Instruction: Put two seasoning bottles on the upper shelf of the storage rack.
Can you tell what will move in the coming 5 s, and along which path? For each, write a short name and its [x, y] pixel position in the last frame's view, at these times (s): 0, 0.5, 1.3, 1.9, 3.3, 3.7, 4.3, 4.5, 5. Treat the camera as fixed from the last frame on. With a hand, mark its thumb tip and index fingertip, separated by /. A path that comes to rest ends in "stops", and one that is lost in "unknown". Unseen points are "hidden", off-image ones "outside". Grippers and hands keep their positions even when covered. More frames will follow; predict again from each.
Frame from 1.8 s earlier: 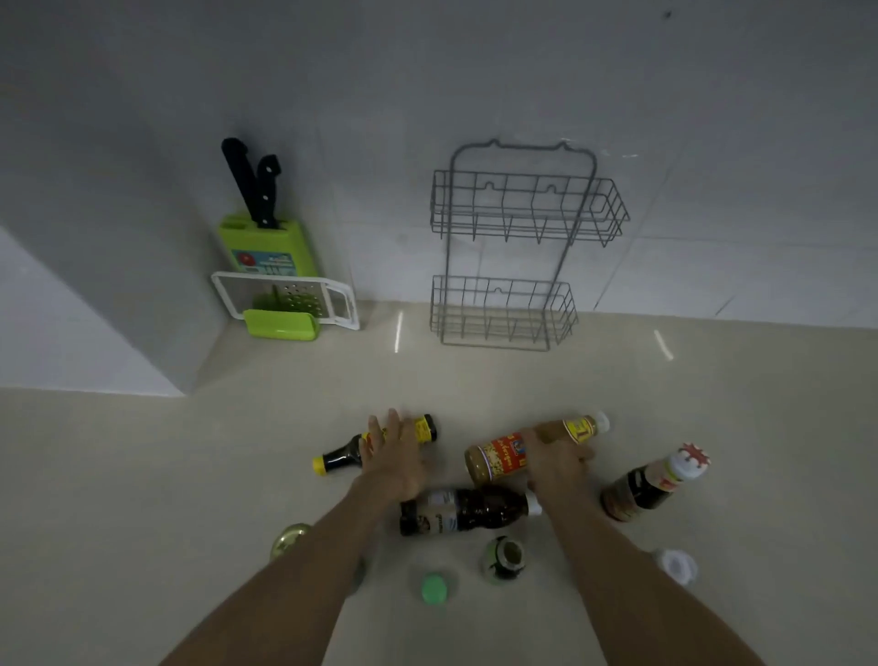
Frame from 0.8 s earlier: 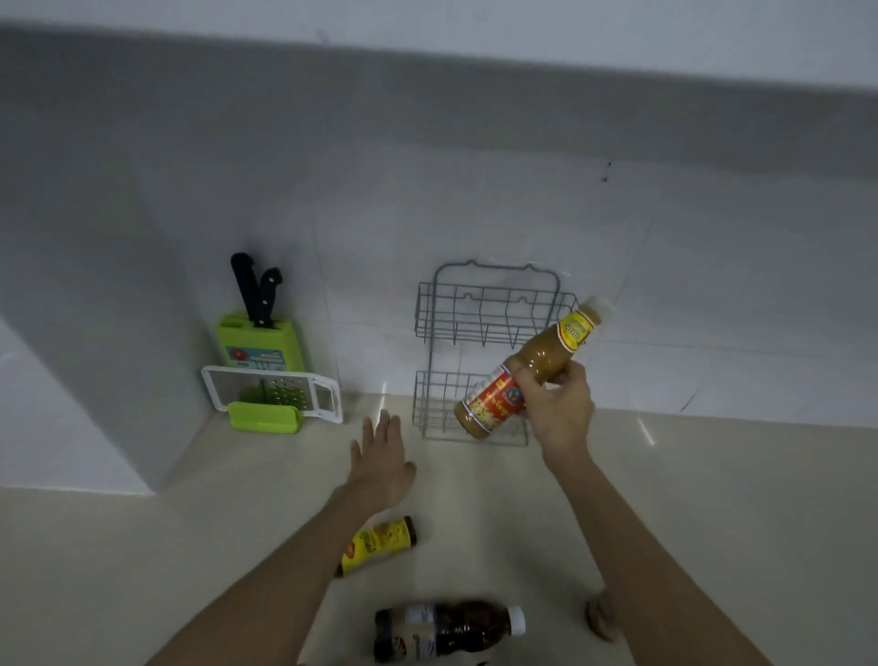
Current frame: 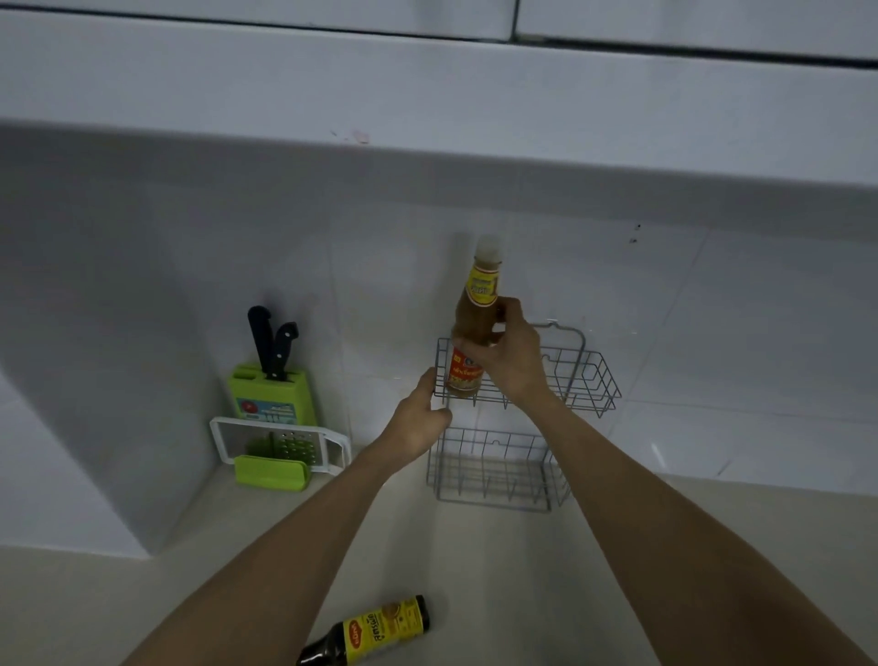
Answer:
Maggi bottle with yellow cap and label: [359, 636] [359, 636] [359, 636] [350, 641] [526, 325] [510, 338] [496, 350] stops
left hand: [446, 416]/[435, 367] [443, 419]/[439, 369] [406, 448]/[403, 404] [305, 646]/[318, 602] [465, 394]/[448, 347] [461, 396]/[452, 347] [452, 406]/[444, 350] [451, 405]/[445, 349] [432, 440]/[415, 398]
right hand: [453, 338]/[485, 307] [435, 348]/[472, 318] [463, 395]/[486, 374] [381, 646]/[375, 590] [482, 342]/[528, 330] [471, 358]/[516, 337] [469, 376]/[498, 350] [468, 381]/[504, 356] [496, 438]/[515, 412]

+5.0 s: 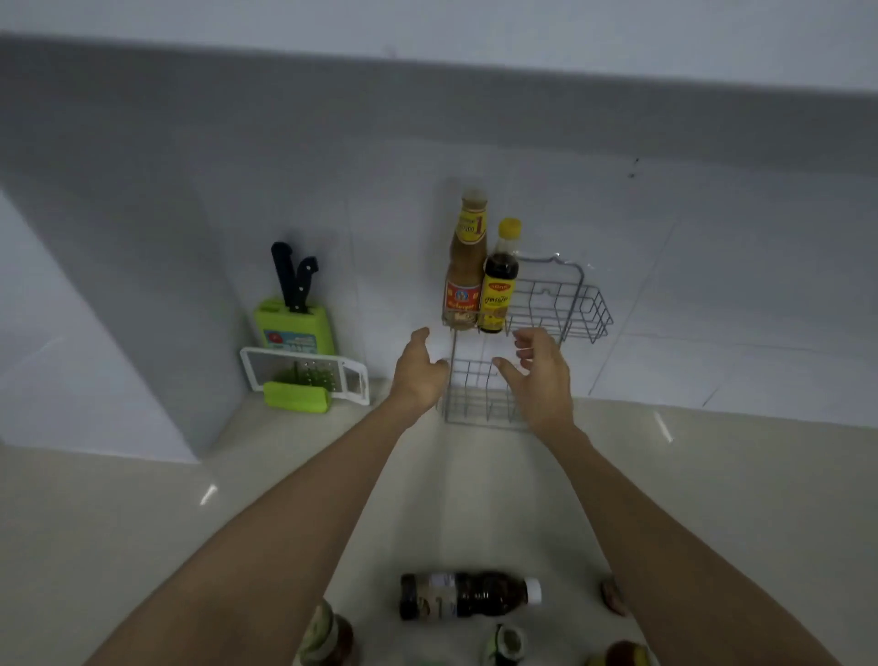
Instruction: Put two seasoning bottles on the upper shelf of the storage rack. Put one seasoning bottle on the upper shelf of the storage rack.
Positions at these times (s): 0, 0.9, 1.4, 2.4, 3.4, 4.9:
dark brown plastic bottle with white cap: [466, 595] [461, 587] [479, 483] [547, 267] [532, 288] [531, 285]
left hand: [439, 362]/[424, 328] [421, 576]/[426, 577] [439, 490]/[460, 500] [479, 370]/[485, 309] [472, 368]/[486, 313] [400, 432]/[407, 398]
right hand: [496, 360]/[513, 339] [499, 602]/[493, 574] [481, 447]/[497, 434] [547, 254]/[561, 219] [524, 285]/[537, 253] [485, 402]/[492, 369]

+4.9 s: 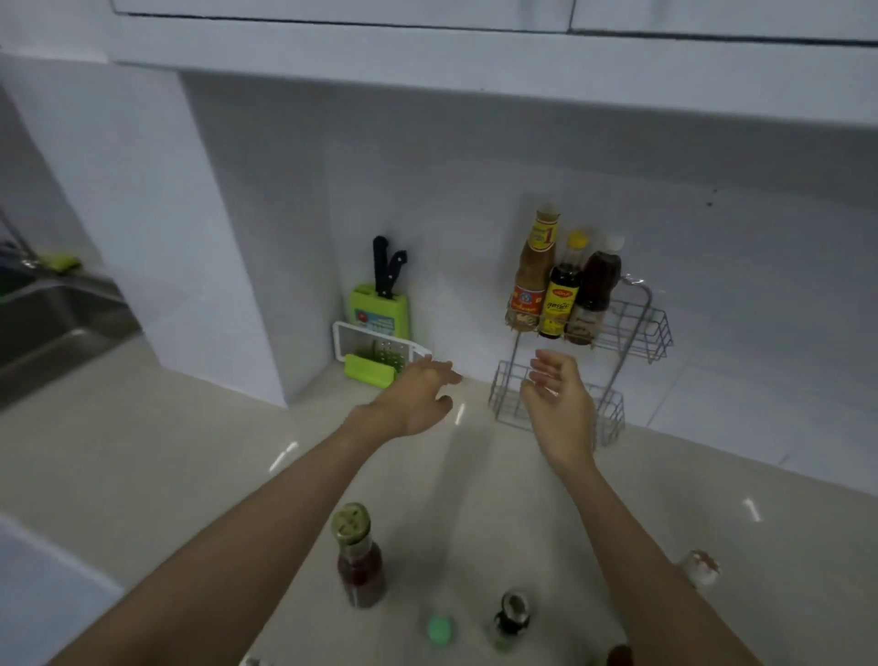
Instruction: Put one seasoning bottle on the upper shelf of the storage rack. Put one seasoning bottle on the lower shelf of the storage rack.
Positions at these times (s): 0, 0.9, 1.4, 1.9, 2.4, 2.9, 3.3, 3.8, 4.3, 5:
red sauce bottle with gold lid: [359, 560] [351, 569] [359, 571] [363, 568] [375, 533] [432, 485] [527, 410] [528, 373] [518, 377] [506, 378]
left hand: [447, 396]/[458, 371] [368, 576]/[365, 552] [375, 586]/[367, 568] [390, 570]/[388, 554] [396, 529]/[391, 505] [436, 543]/[438, 492] [490, 451]/[484, 401] [483, 410]/[481, 379] [488, 418]/[488, 387] [487, 420]/[496, 389]
right hand: [524, 382]/[536, 355] [332, 557]/[331, 514] [330, 572]/[344, 506] [344, 515]/[380, 499] [357, 470]/[397, 470] [412, 434]/[454, 433] [524, 394]/[546, 390] [520, 369]/[538, 361] [511, 364]/[530, 361] [496, 347]/[518, 352]

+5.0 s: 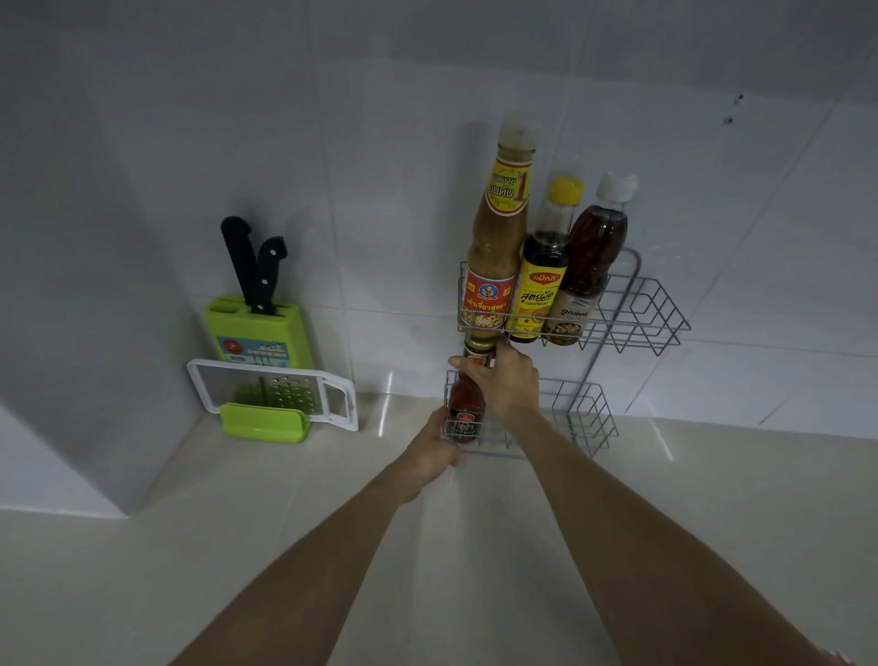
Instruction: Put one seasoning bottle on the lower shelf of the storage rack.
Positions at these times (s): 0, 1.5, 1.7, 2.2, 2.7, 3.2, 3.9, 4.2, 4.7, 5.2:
dark sauce bottle with red and white cap: outside outside outside outside outside outside [731, 653] [716, 639] [682, 625] [638, 525]
left hand: [457, 463]/[458, 410] [532, 601]/[536, 525] outside/[631, 591] outside/[796, 655] outside/[873, 638] outside [814, 644]/[778, 608] [792, 628]/[754, 597] [770, 646]/[720, 570] [648, 606]/[633, 535]
right hand: [452, 357]/[481, 356] [675, 569]/[681, 536] [804, 623]/[801, 589] outside/[823, 652] outside/[855, 619] outside [828, 568]/[799, 538] [766, 562]/[784, 541] [711, 566]/[732, 532] [652, 535]/[674, 498]

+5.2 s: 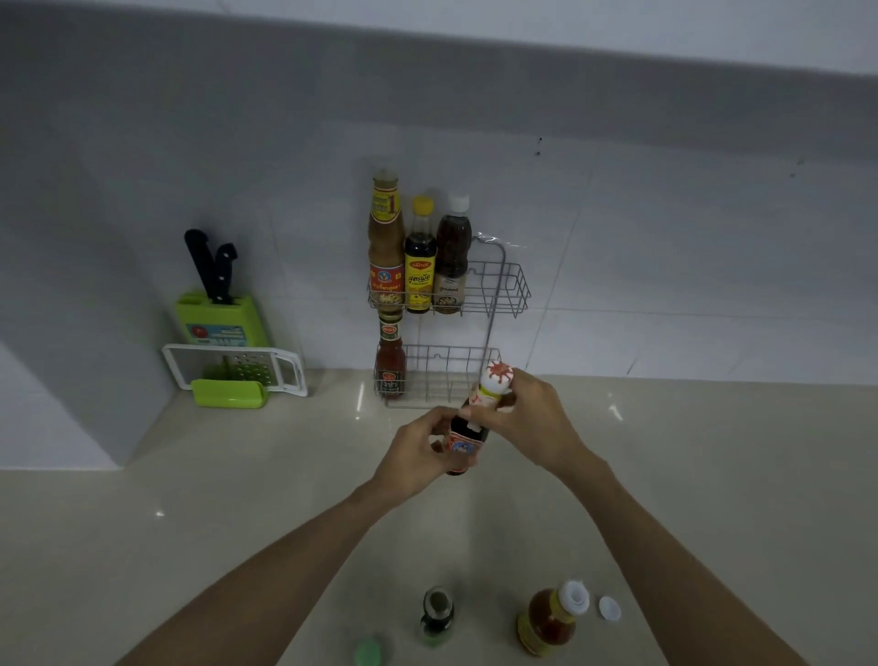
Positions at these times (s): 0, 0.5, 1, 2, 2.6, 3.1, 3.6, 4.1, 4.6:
dark sauce bottle with red and white cap: [475, 419] [432, 352] [423, 352] [417, 358] stops
small white bottle cap: [609, 608] [609, 608] [609, 608] [609, 608] [609, 608] [600, 583] [589, 552] [574, 587] [571, 589]
left hand: [474, 462]/[467, 423] [412, 414]/[389, 365] [407, 416]/[383, 367] [396, 418]/[384, 370] [512, 526]/[516, 471] [574, 649]/[562, 578] [573, 655]/[577, 600] [568, 650]/[572, 596] [562, 646]/[569, 591]
right hand: [460, 410]/[481, 392] [430, 351]/[443, 337] [416, 342]/[427, 337] [417, 364]/[436, 344] [592, 487]/[578, 459] [610, 632]/[582, 595] [590, 553]/[586, 540] [580, 594]/[565, 567] [564, 599]/[555, 574]

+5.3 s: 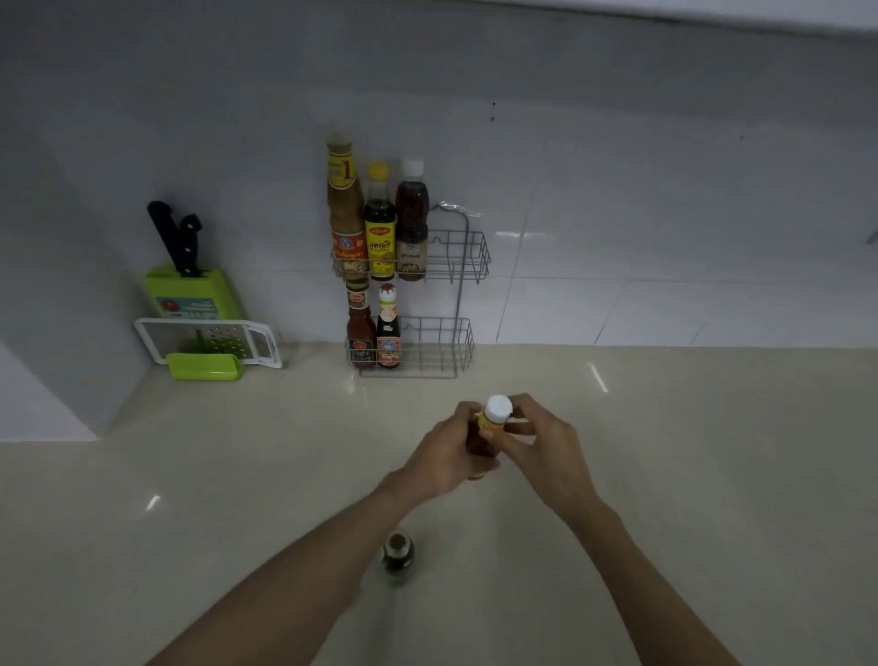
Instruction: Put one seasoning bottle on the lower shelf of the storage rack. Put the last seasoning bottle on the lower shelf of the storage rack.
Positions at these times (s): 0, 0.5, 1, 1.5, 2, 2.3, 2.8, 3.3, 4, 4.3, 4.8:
orange sauce bottle with yellow label: [484, 435] [423, 322] [416, 318] [409, 328] stops
small dark bottle with green label: [398, 556] [398, 556] [398, 556] [398, 556] [398, 556] [398, 556] [398, 556] [399, 548] [395, 484] [392, 475] [401, 455]
green bottle cap: [335, 593] [335, 593] [335, 593] [335, 593] [335, 593] [335, 593] [335, 593] [338, 579] [365, 461] [368, 442] [387, 418]
small white bottle cap: [498, 406] [442, 298] [427, 293] [409, 295] stops
left hand: [500, 461]/[487, 409] [385, 375]/[370, 333] [393, 383]/[378, 334] [389, 392]/[379, 344] [386, 393]/[378, 346] [379, 396]/[371, 349] [330, 539]/[341, 493] [337, 581]/[345, 551] [371, 471]/[377, 437] [384, 452]/[389, 424] [395, 419]/[404, 395]
right hand: [483, 432]/[491, 410] [435, 312]/[443, 304] [424, 309]/[429, 299] [411, 313]/[416, 302] [407, 314]/[417, 303] [416, 334]/[432, 315] [437, 536]/[402, 498] [384, 584]/[386, 542] [371, 508]/[389, 475] [365, 494]/[387, 461] [376, 470]/[394, 439]

